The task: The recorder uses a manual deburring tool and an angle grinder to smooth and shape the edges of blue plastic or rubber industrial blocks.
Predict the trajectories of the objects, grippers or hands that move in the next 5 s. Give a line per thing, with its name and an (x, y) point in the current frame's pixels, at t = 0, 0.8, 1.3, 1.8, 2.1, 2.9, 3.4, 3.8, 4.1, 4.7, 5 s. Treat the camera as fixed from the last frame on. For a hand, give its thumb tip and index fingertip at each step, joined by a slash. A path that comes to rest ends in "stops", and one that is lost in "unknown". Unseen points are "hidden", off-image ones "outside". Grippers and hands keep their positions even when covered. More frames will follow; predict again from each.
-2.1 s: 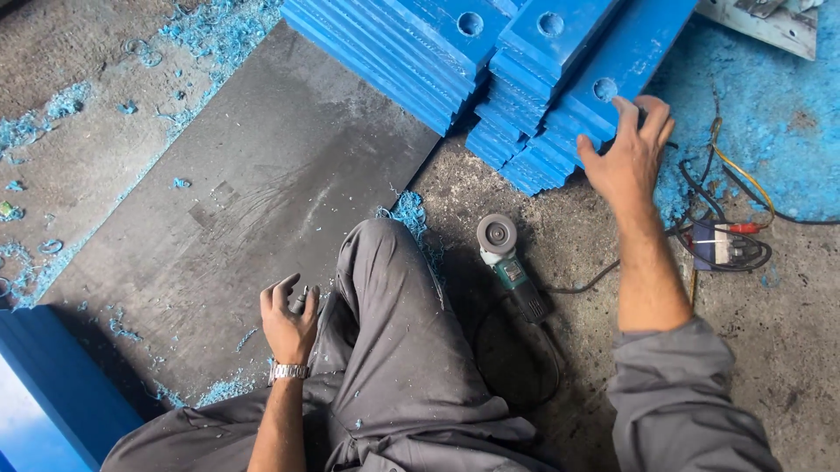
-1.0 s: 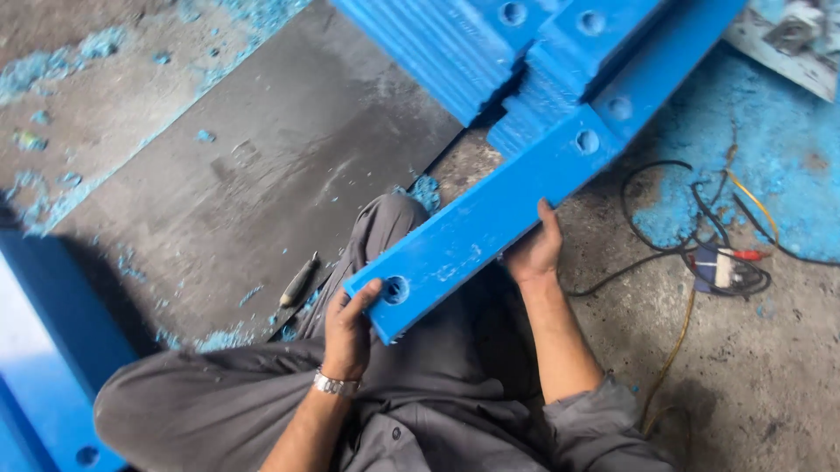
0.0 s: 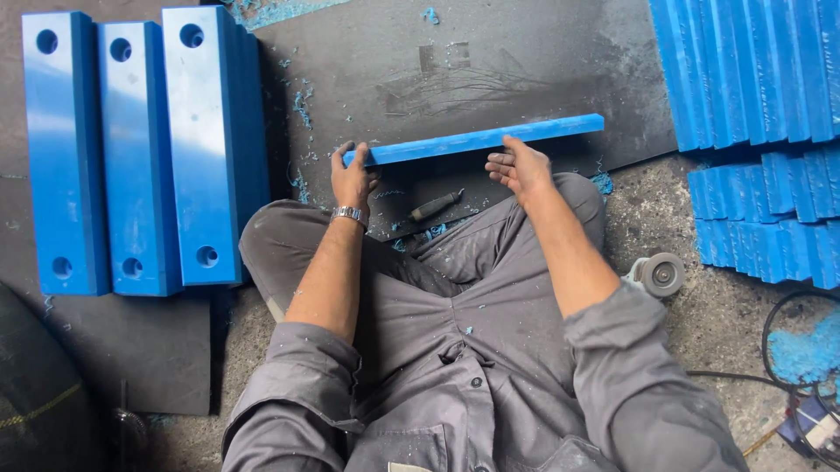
angle grinder: (651, 279) (634, 298) (649, 275) (679, 149) (638, 153) (632, 150) (599, 140) (571, 140) (653, 154) (557, 143) (470, 158)
left hand: (364, 147)/(352, 142) (365, 144)/(331, 137) (395, 166)/(381, 141) (394, 168)/(383, 143) (400, 166)/(386, 140) (400, 168)/(386, 143) (400, 169)/(387, 145) stops
right hand: (508, 140)/(502, 144) (605, 312)/(647, 320) (638, 277)/(641, 282) (665, 179)/(650, 157) (620, 166)/(630, 159) (608, 162)/(632, 150) (579, 169)/(611, 151) (558, 173)/(593, 154) (624, 160)/(657, 150) (542, 172)/(577, 157) (468, 189)/(500, 163)

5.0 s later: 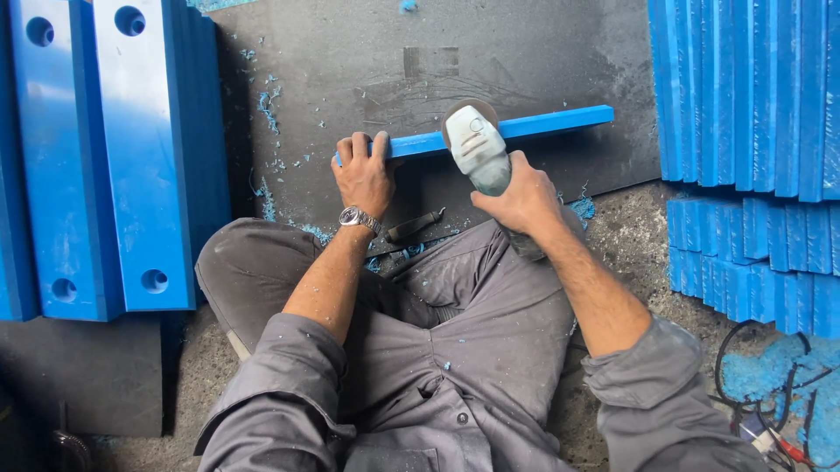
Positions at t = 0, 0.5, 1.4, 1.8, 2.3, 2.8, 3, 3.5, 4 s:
blue plastic block with two holes: (475, 138) (464, 135) (480, 119) (477, 119) (474, 121) (475, 122) (476, 123) (478, 118) (483, 119)
angle grinder: (486, 163) (526, 160) (411, 164) (480, 163) (418, 168) (406, 175) (441, 189) (365, 185) (394, 179)
left hand: (392, 161)/(384, 132) (384, 161)/(375, 136) (363, 157)/(349, 125) (365, 157)/(350, 126) (366, 160)/(350, 129) (365, 157)/(349, 128) (365, 159)/(349, 127) (363, 147)/(348, 124) (367, 156)/(351, 124)
right hand: (480, 197)/(516, 169) (503, 189)/(539, 168) (395, 200)/(429, 168) (453, 189)/(489, 166) (399, 202)/(436, 170) (393, 211)/(428, 175) (420, 215)/(443, 189) (345, 198)/(367, 187) (380, 191)/(393, 178)

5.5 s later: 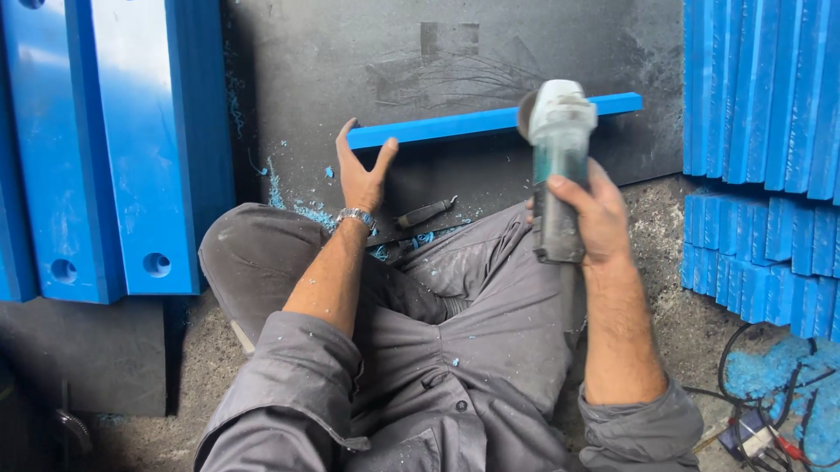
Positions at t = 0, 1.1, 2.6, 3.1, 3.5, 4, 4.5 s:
blue plastic block with two holes: (492, 122) (500, 120) (694, 172) (599, 229) (588, 218) (545, 209) (577, 223)
angle grinder: (559, 164) (739, 214) outside (748, 412) (728, 407) (642, 374) (725, 402)
left hand: (397, 146)/(354, 123) (377, 152)/(364, 123) (654, 186)/(688, 143) (558, 233)/(592, 213) (530, 228)/(584, 211) (534, 238)/(581, 218) (535, 241)/(580, 225)
right hand: (554, 180)/(553, 158) (738, 242)/(725, 203) outside/(814, 382) outside/(721, 378) outside/(706, 373) (615, 463)/(645, 363) outside/(707, 376)

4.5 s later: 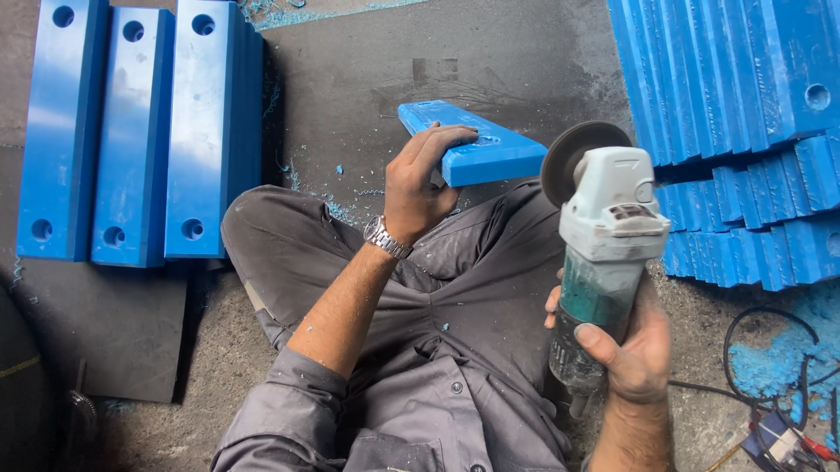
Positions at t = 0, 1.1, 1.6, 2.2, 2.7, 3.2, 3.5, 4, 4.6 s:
blue plastic block with two holes: (476, 142) (472, 155) (474, 153) (516, 132) (496, 100) (429, 132) (439, 136) stops
angle grinder: (601, 256) (574, 326) (554, 326) (681, 294) (675, 275) (596, 154) (589, 142) (583, 137) (536, 135)
left hand: (459, 169)/(470, 132) (478, 196)/(477, 158) (494, 203)/(487, 165) (493, 152)/(504, 109) (463, 124)/(466, 96) (427, 146)/(425, 126) (417, 152)/(410, 133) stops
right hand: (579, 324)/(596, 252) (575, 407)/(572, 323) (557, 395)/(550, 314) (679, 332)/(670, 286) (658, 299)/(657, 269) (573, 170)/(598, 157) (569, 154)/(590, 146) (565, 151)/(588, 140) (522, 153)/(548, 139)

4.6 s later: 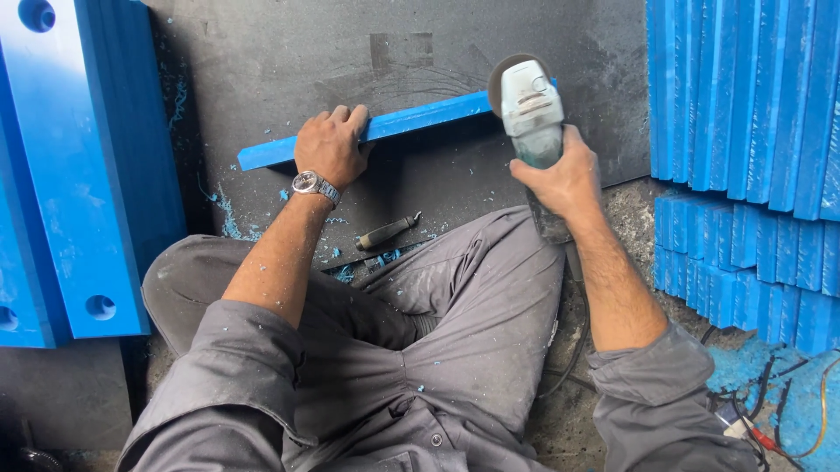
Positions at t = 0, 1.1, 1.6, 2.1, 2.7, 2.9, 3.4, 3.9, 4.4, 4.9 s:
blue plastic block with two holes: (400, 123) (394, 125) (398, 130) (432, 133) (459, 128) (464, 127) (458, 123) (460, 117) stops
angle grinder: (534, 134) (524, 142) (609, 146) (535, 176) (508, 176) (441, 181) (490, 172) (434, 180) (362, 208) (399, 229)
left hand: (367, 143)/(357, 125) (361, 146)/(353, 127) (354, 157)/(348, 132) (316, 183)/(303, 166) (338, 178)/(324, 166) (337, 177)/(326, 165) (338, 174)/(330, 156) (334, 170)/(330, 148) stops
right hand: (515, 164)/(549, 136) (505, 171)/(540, 145) (574, 158)/(605, 146) (510, 191)/(537, 172) (481, 198)/(522, 174) (431, 215)/(470, 181) (462, 197)/(501, 168) (405, 216)/(447, 177) (356, 247)/(388, 197) (384, 254)/(412, 212)

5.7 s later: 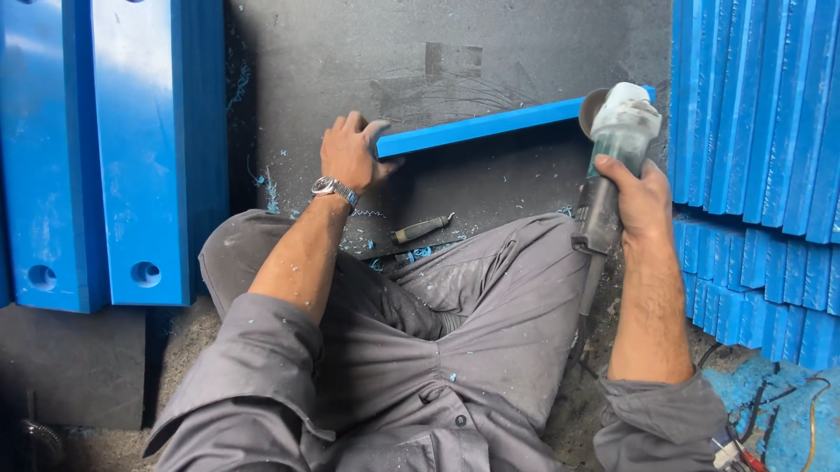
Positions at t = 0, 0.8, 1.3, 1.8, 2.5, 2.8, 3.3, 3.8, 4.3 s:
blue plastic block with two holes: (512, 121) (442, 122) (443, 123) (445, 127) (532, 139) (590, 227) (569, 240) (564, 226) (552, 229)
angle grinder: (616, 160) (494, 184) (506, 167) (678, 167) (713, 308) (714, 348) (684, 349) (689, 345) (661, 350)
left hand: (396, 158)/(390, 124) (381, 144)/(385, 125) (379, 141)/(384, 129) (367, 145)/(371, 133) (477, 150)/(508, 121) (544, 251)/(616, 245) (551, 261)/(593, 251) (546, 251)/(582, 239) (543, 255)/(587, 244)
right hand: (596, 160)/(601, 155) (480, 208)/(500, 177) (492, 189)/(512, 161) (664, 167)/(666, 155) (691, 331)/(700, 288) (675, 387)/(695, 335) (631, 388)/(691, 334) (633, 385)/(693, 324) (610, 395)/(666, 332)

